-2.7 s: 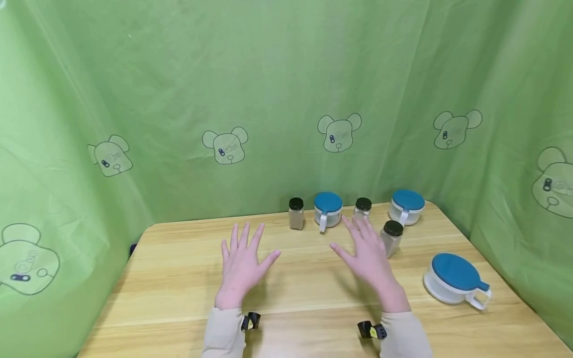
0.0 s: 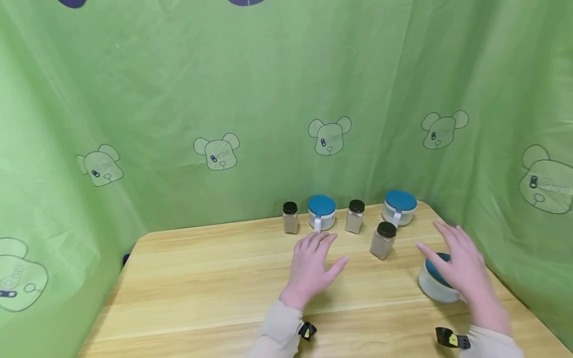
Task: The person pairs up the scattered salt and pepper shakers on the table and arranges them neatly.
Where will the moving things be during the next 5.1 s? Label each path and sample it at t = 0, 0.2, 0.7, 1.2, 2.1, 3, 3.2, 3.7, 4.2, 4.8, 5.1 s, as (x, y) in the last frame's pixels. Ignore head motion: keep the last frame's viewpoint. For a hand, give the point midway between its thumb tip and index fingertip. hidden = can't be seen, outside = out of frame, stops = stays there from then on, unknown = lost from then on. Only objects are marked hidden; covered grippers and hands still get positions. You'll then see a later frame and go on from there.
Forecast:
white seasoning pot with blue lid: (441, 277) (441, 277) (441, 277) (441, 277) (441, 277) (444, 276) (444, 275) (444, 274) (443, 274) (444, 269) (444, 266)
left hand: (354, 244) (360, 242) (365, 239) (371, 237) (388, 233) (399, 237) (399, 238) stops
right hand: (439, 230) (445, 236) (450, 249) (461, 256) (462, 266) (460, 266) (460, 268) (460, 267) (461, 266) (460, 260) (459, 256)

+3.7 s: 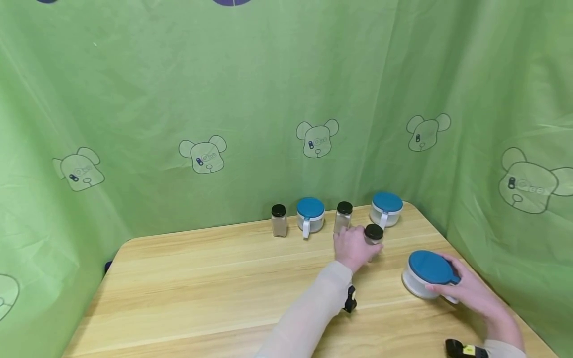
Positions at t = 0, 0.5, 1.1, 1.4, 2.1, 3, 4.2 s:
glass shaker with black lid: (372, 242) (371, 242) (370, 244) (368, 245) (356, 246) (335, 250) (303, 253)
white seasoning pot with blue lid: (429, 274) (429, 274) (430, 270) (429, 267) (416, 261) (396, 257) (371, 254)
left hand: (386, 240) (386, 240) (385, 241) (383, 242) (372, 244) (351, 249) (318, 249)
right hand: (445, 266) (446, 265) (445, 259) (444, 255) (431, 252) (413, 247) (385, 246)

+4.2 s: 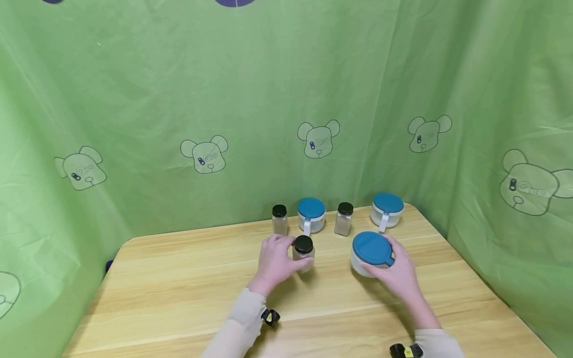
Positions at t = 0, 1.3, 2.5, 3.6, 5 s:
glass shaker with black lid: (304, 254) (263, 253) (232, 253) (196, 257) (184, 269)
white seasoning pot with blue lid: (372, 255) (339, 253) (295, 248) (254, 253) (225, 265)
left hand: (319, 250) (278, 247) (246, 248) (210, 251) (199, 260)
right hand: (386, 247) (354, 245) (309, 241) (269, 245) (240, 259)

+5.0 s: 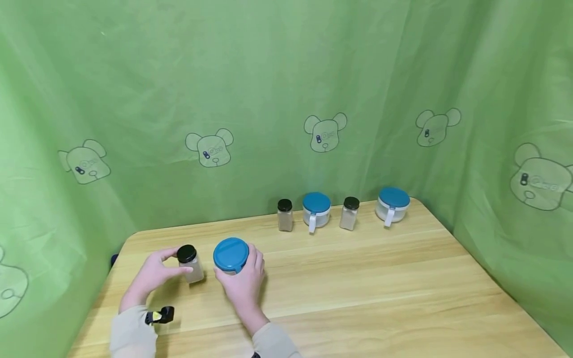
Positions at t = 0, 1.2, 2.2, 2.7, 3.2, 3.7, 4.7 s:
glass shaker with black lid: (191, 264) (183, 269) (182, 271) stops
white seasoning pot with blue lid: (232, 261) (218, 267) (215, 270) stops
left hand: (205, 255) (199, 262) (197, 264) stops
right hand: (246, 254) (233, 259) stops

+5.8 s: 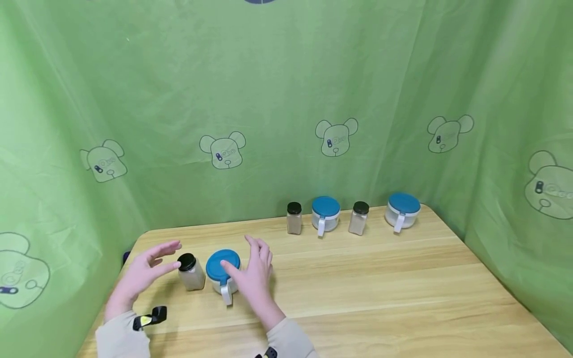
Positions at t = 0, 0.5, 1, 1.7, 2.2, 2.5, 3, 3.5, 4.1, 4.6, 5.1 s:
left hand: (196, 250) (194, 243) (202, 241) (221, 240) (234, 240) (245, 241) (255, 244) (268, 244) (284, 235) (296, 226) (302, 218)
right hand: (249, 246) (251, 242) (261, 242) (279, 244) (294, 241) (303, 239) (321, 227) (333, 221) (339, 221) stops

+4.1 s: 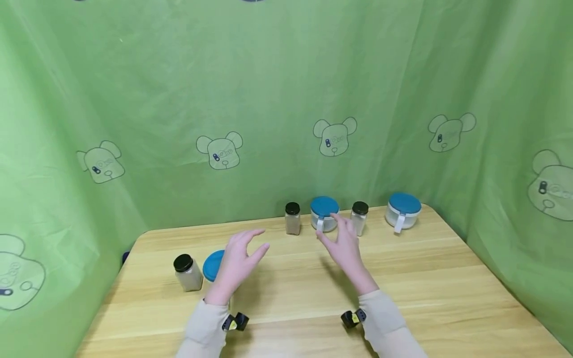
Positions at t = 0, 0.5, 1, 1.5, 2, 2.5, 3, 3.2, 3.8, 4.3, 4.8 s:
left hand: (281, 236) (293, 227) (299, 218) (300, 214) (301, 212) (303, 212) (307, 212) (308, 212) (308, 213) stops
right hand: (337, 222) (339, 222) (338, 223) (336, 220) (333, 215) (333, 208) (337, 206) (339, 205) (338, 207) (337, 207) (333, 207)

